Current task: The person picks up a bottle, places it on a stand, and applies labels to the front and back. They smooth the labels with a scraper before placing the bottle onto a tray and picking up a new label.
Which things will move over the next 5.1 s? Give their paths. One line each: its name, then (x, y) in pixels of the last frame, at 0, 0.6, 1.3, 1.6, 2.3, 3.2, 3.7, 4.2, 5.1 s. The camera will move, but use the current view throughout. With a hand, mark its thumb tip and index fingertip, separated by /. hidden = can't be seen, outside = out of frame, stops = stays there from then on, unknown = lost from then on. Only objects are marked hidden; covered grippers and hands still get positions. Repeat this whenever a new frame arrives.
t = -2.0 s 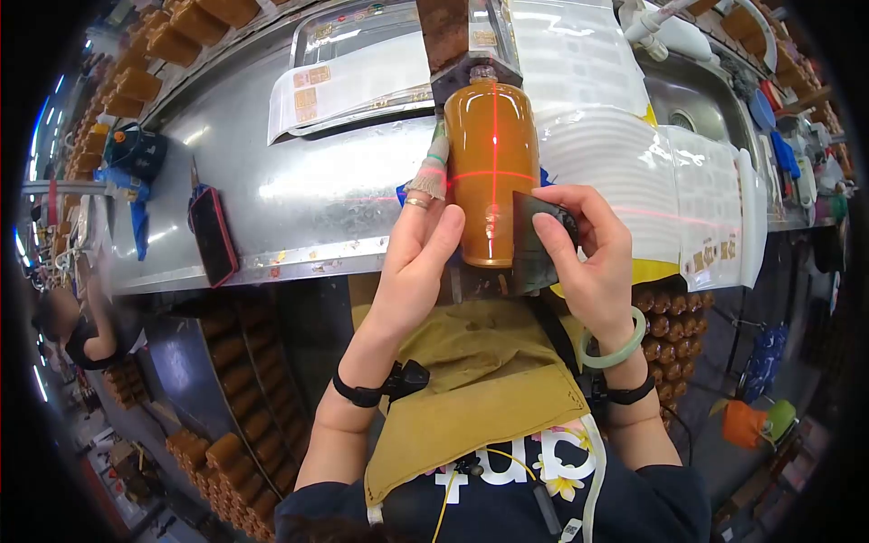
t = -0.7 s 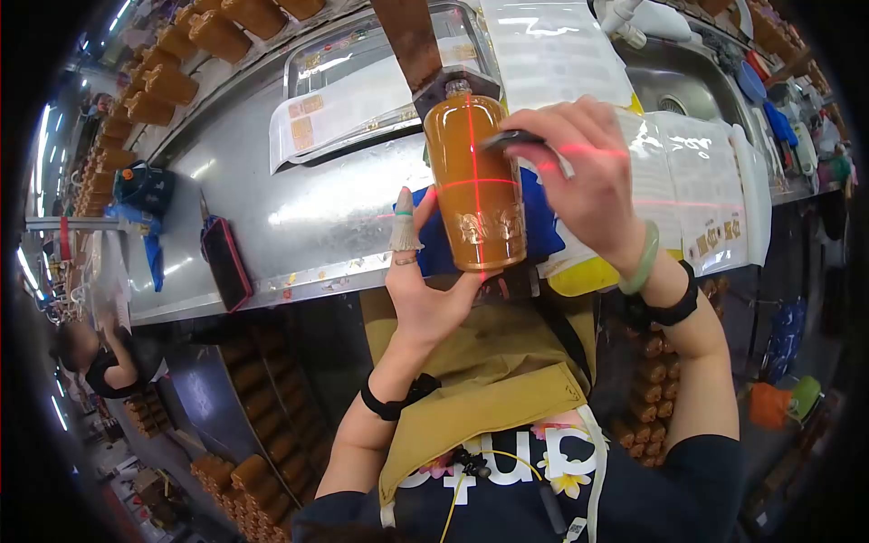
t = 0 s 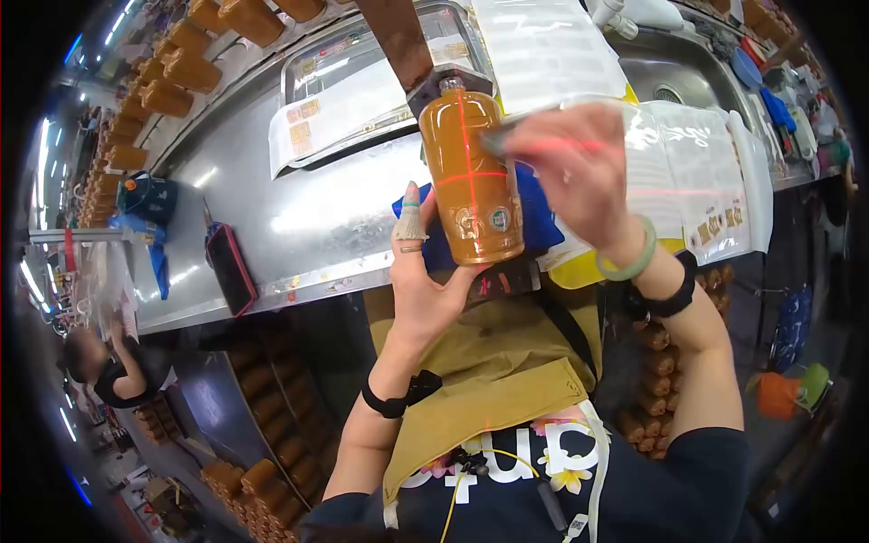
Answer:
dark flat scraper: (502, 138) (593, 189) (563, 199) (569, 196) hidden hidden (514, 135) (542, 109) (594, 61)
left hand: (478, 253)/(411, 185) (476, 253)/(480, 252) (473, 251)/(462, 231) (487, 247)/(474, 206) (487, 246)/(426, 189) (476, 255)/(425, 193) (475, 248)/(426, 190) (480, 244)/(429, 182) (480, 253)/(477, 217)
right hand: (522, 183)/(511, 169) (604, 170)/(612, 144) (561, 189)/(566, 168) (575, 185)/(577, 162) (511, 253)/(489, 245) (507, 256)/(494, 249) (528, 169)/(516, 159) (503, 254)/(492, 248) (565, 62)/(568, 35)

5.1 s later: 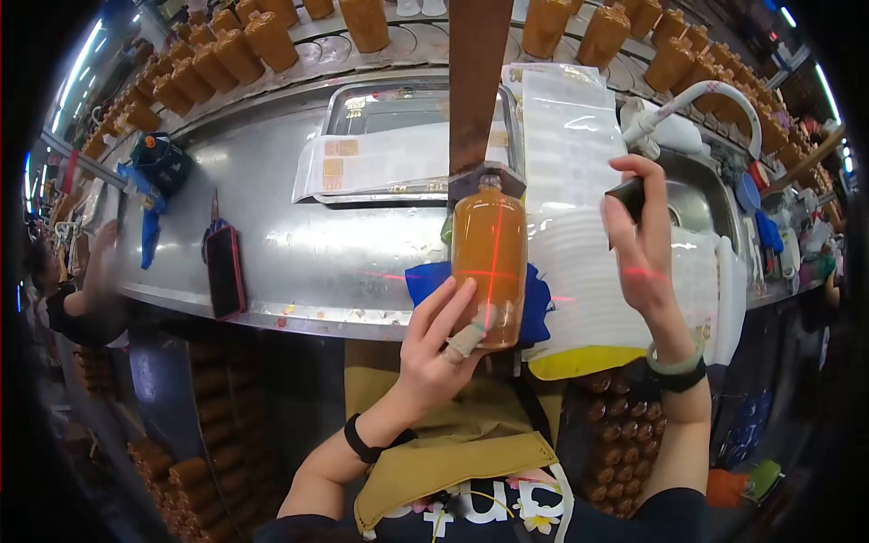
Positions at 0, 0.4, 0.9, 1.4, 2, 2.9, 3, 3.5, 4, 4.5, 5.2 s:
dark flat scraper: (625, 204) (549, 127) (597, 136) (540, 200) (590, 143) (706, 146) hidden hidden hidden hidden hidden
white cover paper sheet: (570, 143) (570, 143) (570, 143) (577, 151) (571, 140) (652, 138) (701, 182) (709, 380) hidden hidden hidden
folded white cover paper sheet: (730, 299) (730, 299) (730, 299) (730, 299) (730, 299) (730, 299) (730, 299) (730, 299) (732, 286) (721, 340) hidden
left hand: (479, 336)/(489, 308) (472, 339)/(458, 287) (472, 341)/(458, 287) (472, 336)/(458, 286) (471, 335)/(458, 287) (467, 336)/(458, 286) (466, 335)/(459, 287) (467, 330)/(455, 287) (472, 332)/(457, 289) (471, 331)/(454, 290) (461, 335)/(456, 286)
right hand: (602, 199)/(611, 175) (545, 132)/(548, 132) (590, 151)/(588, 141) (538, 215)/(542, 200) (584, 144)/(585, 143) (696, 145)/(693, 127) (742, 205)/(742, 186) (712, 394)/(710, 394) (730, 334)/(735, 328) (714, 366)/(715, 360) (717, 265)/(711, 255)

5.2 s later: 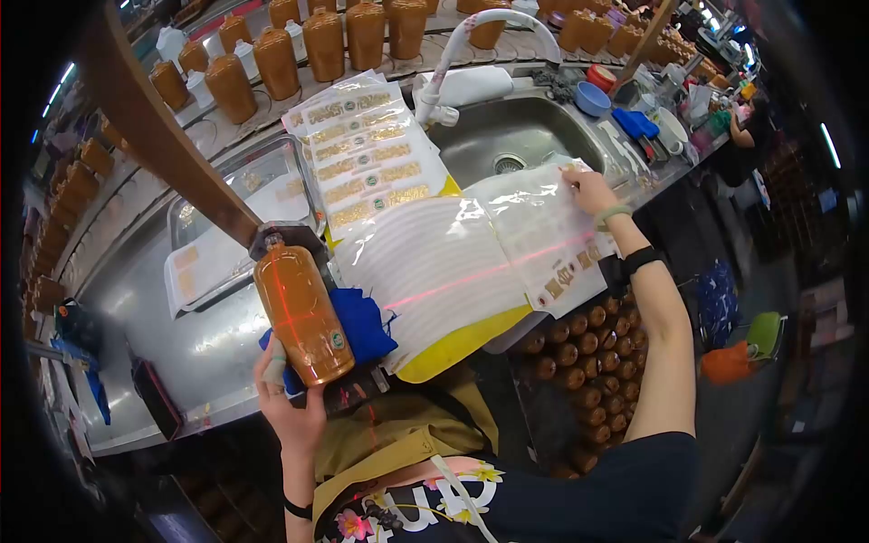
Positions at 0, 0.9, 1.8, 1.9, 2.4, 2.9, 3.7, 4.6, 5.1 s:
dark flat scraper: hidden hidden (315, 240) (315, 248) (322, 248) (331, 279) (331, 278) (317, 249) (282, 220)
gold and red decal label: hidden (465, 161) (286, 290) (288, 292) stops
left hand: (314, 377)/(277, 341) (324, 374)/(267, 326) (297, 323)/(269, 282) (298, 321)/(270, 282) (285, 313)/(265, 278) (275, 298)/(264, 272) (276, 298)/(263, 272) (281, 299)/(260, 270) (290, 302)/(263, 272)
right hand: (577, 184)/(567, 178) (461, 150)/(460, 144) (286, 256)/(284, 237) (283, 266)/(287, 248) (285, 265)/(288, 245) (293, 292)/(302, 245) (296, 291)/(302, 244) (281, 263)/(287, 246) (280, 224)/(271, 218)

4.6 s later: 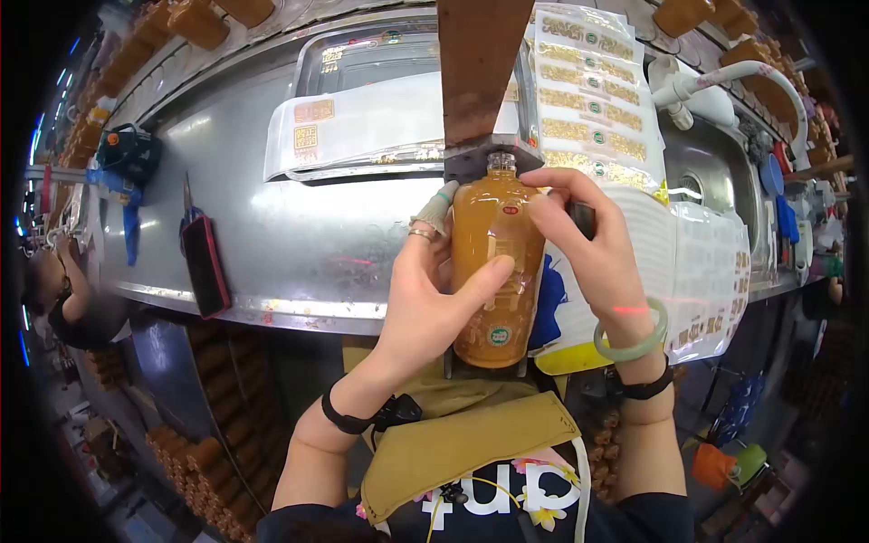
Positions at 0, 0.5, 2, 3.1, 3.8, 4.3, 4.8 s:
dark flat scraper: (580, 220) (570, 165) (514, 379) (511, 241) (615, 189) (600, 218) (599, 187)
left hand: (503, 259)/(460, 189) (508, 265)/(461, 191) (443, 244)/(458, 200) (516, 292)/(470, 200) (468, 324)/(462, 212) (507, 311)/(516, 224) (501, 213)/(497, 181)
right hand: (525, 211)/(525, 183) (562, 167)/(551, 150) (521, 378)/(505, 381) (556, 213)/(548, 181) (616, 178)/(621, 146) (607, 204)/(610, 178) (605, 175)/(598, 141)

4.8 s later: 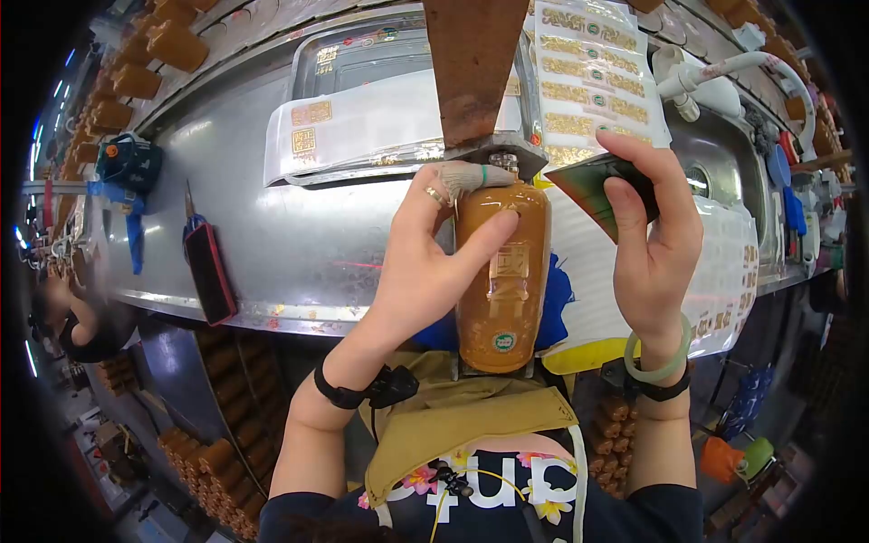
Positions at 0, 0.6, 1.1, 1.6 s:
dark flat scraper: (604, 190) (491, 170) (607, 170) (499, 204)
left hand: (503, 217)/(499, 184) (434, 237)/(451, 181) (521, 306)/(494, 243) (462, 265)/(456, 211)
right hand: (610, 177)/(603, 141) (519, 169)/(498, 135) (609, 160)/(611, 125) (523, 213)/(512, 174)

